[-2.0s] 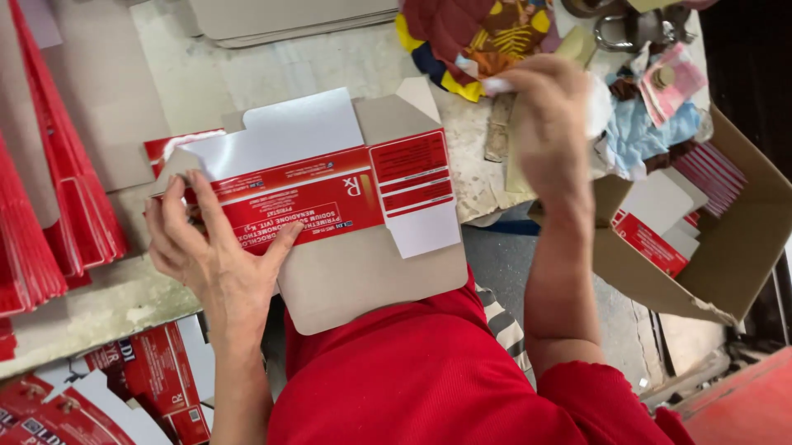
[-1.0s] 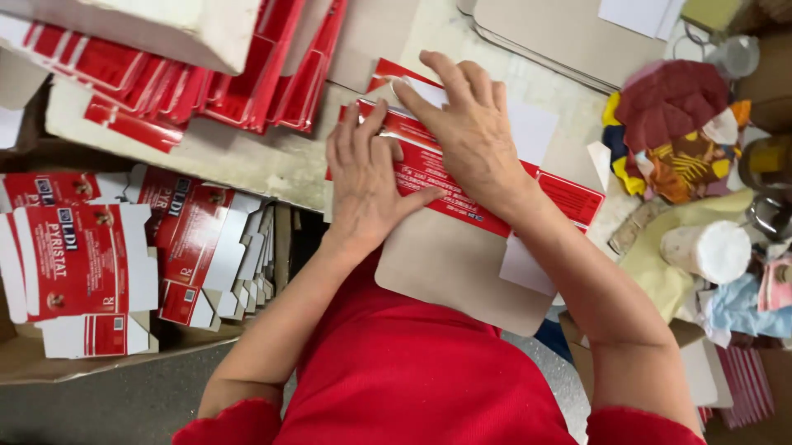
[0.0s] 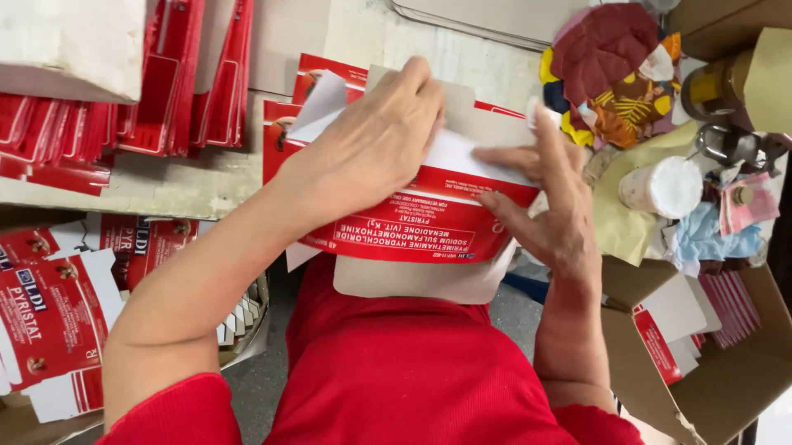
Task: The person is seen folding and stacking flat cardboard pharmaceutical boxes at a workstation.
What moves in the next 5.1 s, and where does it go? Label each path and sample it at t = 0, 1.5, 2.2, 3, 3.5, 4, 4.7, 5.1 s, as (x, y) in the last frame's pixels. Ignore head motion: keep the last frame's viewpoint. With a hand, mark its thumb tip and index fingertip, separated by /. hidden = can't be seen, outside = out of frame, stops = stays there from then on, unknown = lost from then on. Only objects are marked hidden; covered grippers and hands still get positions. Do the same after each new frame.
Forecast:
red and white medicine carton: (415, 210) (434, 185) (416, 180) (409, 184) (396, 184) (387, 186) (392, 272) (392, 272)
red and white medicine carton: hidden hidden hidden hidden outside outside (373, 150) (377, 154)
left hand: (432, 121)/(429, 109) (415, 154)/(397, 151) (405, 177)/(411, 128) (399, 175)/(420, 124) (406, 169)/(417, 113) (405, 169)/(415, 114) (202, 93)/(285, 79) (244, 112)/(273, 90)
right hand: (491, 194)/(543, 109) (569, 136)/(605, 74) (498, 179)/(589, 126) (569, 97)/(622, 40) (475, 35)/outside outside (457, 175)/(534, 86) (503, 77)/(587, 11)

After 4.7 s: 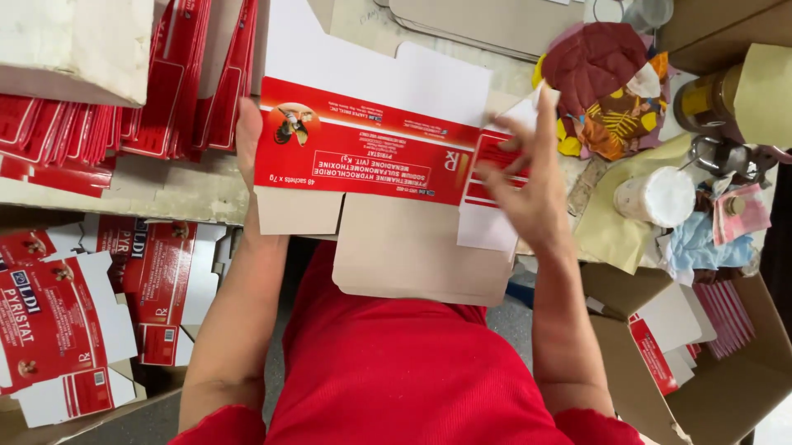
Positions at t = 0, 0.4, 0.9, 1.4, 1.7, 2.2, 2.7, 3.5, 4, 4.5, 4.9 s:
red and white medicine carton: (390, 155) (392, 159) (433, 186) (416, 181) (447, 184) (444, 183) (436, 185) (427, 188) (424, 190) (433, 217) (458, 231)
left hand: (228, 93)/(308, 83) (262, 113)/(292, 93) (330, 136)/(347, 109) (343, 135)/(324, 61) (409, 191)/(349, 100) (410, 195)/(368, 109) (408, 190)/(358, 113) (406, 184)/(349, 152) (419, 190)/(405, 128) (452, 114)/(452, 93) (480, 229)/(456, 211)
right hand: (469, 182)/(547, 97) (521, 88)/(603, 29) (550, 136)/(604, 106) (482, 164)/(564, 110) (516, 164)/(612, 114) (687, 240)/(676, 219) (577, 152)/(567, 130) (401, 113)/(353, 85) (506, 162)/(605, 128) (491, 201)/(674, 169) (625, 106)/(702, 42)

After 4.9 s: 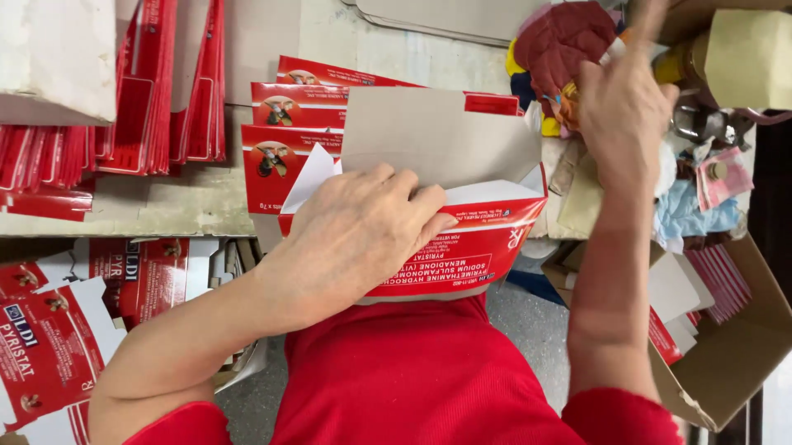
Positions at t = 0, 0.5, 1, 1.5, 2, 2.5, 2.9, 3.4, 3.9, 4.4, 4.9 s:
red and white medicine carton: (427, 229) (437, 233) (445, 238) (420, 228) (386, 179) (382, 175) (406, 278) (406, 278) hidden hidden hidden
red and white medicine carton: hidden hidden hidden hidden outside outside (381, 129) (375, 145) (382, 168) (407, 175) (379, 164)
left hand: (445, 226)/(421, 210) (454, 230)/(430, 227) (473, 230)/(453, 209) (427, 202)/(418, 197) (376, 128)/(371, 64) (391, 143)/(370, 75) (367, 156)/(348, 104) (226, 109)/(250, 69) (248, 133)/(289, 50) (288, 107)/(309, 128) (266, 113)/(269, 55)
right hand: (590, 84)/(654, 12) (543, 99)/outside (499, 179)/(486, 47) (516, 141)/(587, 47) (474, 105)/(496, 34) (433, 12)/outside (455, 191)/(423, 122) (416, 175)/(479, 89) (473, 97)/(545, 21) (540, 107)/(604, 60) (454, 146)/(543, 67)

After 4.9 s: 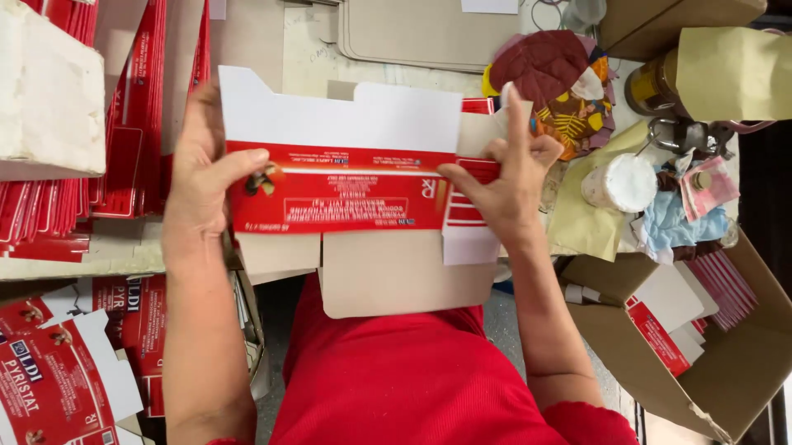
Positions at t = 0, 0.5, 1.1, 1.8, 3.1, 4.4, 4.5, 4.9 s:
red and white medicine carton: (365, 192) (384, 196) (393, 201) (396, 198) (379, 205) (382, 256) (393, 264) (410, 266)
left hand: (255, 151)/(256, 97) (371, 209)/(288, 129) (376, 213)/(307, 134) (376, 214)/(309, 140) (372, 209)/(305, 179) (393, 247)/(378, 238) (402, 266)/(396, 259) (435, 239)/(419, 229)
right hand: (438, 169)/(515, 92) (477, 146)/(539, 87) (642, 229)/(630, 209) (624, 177)/(626, 155) (333, 154)/(289, 132) (445, 226)/(448, 117) (435, 194)/(455, 63) (441, 193)/(402, 100)

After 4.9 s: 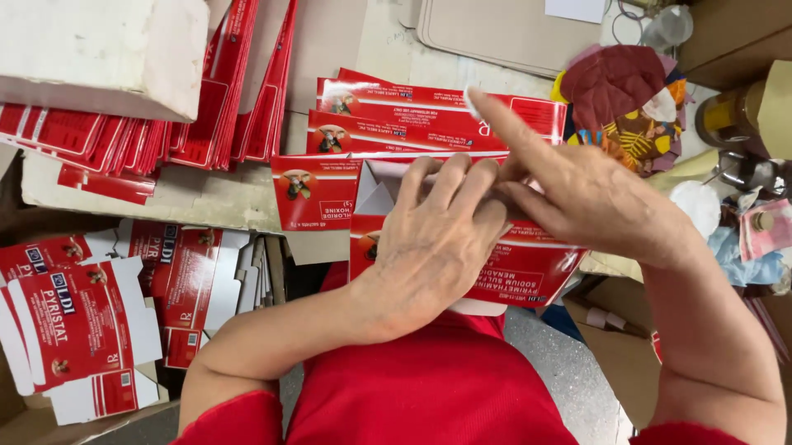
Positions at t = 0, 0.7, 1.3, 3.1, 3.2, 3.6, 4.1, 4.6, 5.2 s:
red and white medicine carton: (470, 247) (424, 206) (442, 183) (422, 188) (437, 191) (433, 291) (421, 322) stops
red and white medicine carton: hidden hidden hidden hidden (525, 7) (455, 148) (434, 192) (473, 205) (419, 194)
left hand: (498, 225)/(484, 213) (400, 162)/(391, 155) (453, 155)/(440, 74) (448, 113)/(416, 58) (448, 136)/(424, 74) (438, 157)/(432, 130) (304, 99)/(381, 81) (373, 126)/(402, 117) (276, 100)/(318, 97)
right hand: (505, 183)/(489, 82) (527, 128)/(591, 89) (483, 31)/outside unknown

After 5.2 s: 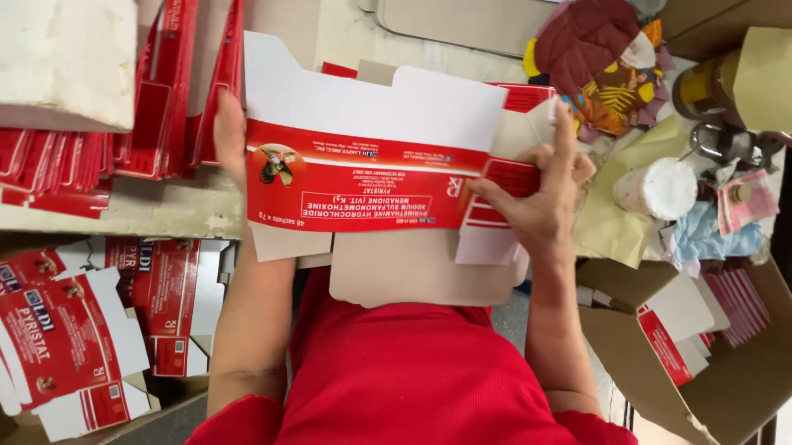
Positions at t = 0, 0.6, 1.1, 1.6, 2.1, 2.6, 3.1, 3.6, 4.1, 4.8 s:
red and white medicine carton: (384, 185) (438, 191) (441, 187) (434, 188) (433, 186) (429, 184) (416, 189) (432, 204) (458, 241) (460, 227)
left hand: (221, 99)/(270, 92) (401, 208)/(337, 118) (414, 202)/(365, 113) (410, 200)/(352, 118) (408, 196)/(339, 123) (409, 190)/(350, 158) (421, 205)/(375, 137) (439, 108)/(462, 40) (466, 249)/(454, 248) (477, 211)/(458, 202)
right hand: (474, 186)/(564, 107) (509, 176)/(608, 103) (693, 230)/(678, 205) (596, 150)/(582, 124) (577, 148)/(565, 127) (392, 125)/(339, 97) (514, 141)/(575, 83) (559, 161)/(642, 100) (493, 174)/(518, 30) (675, 113)/(678, 25)

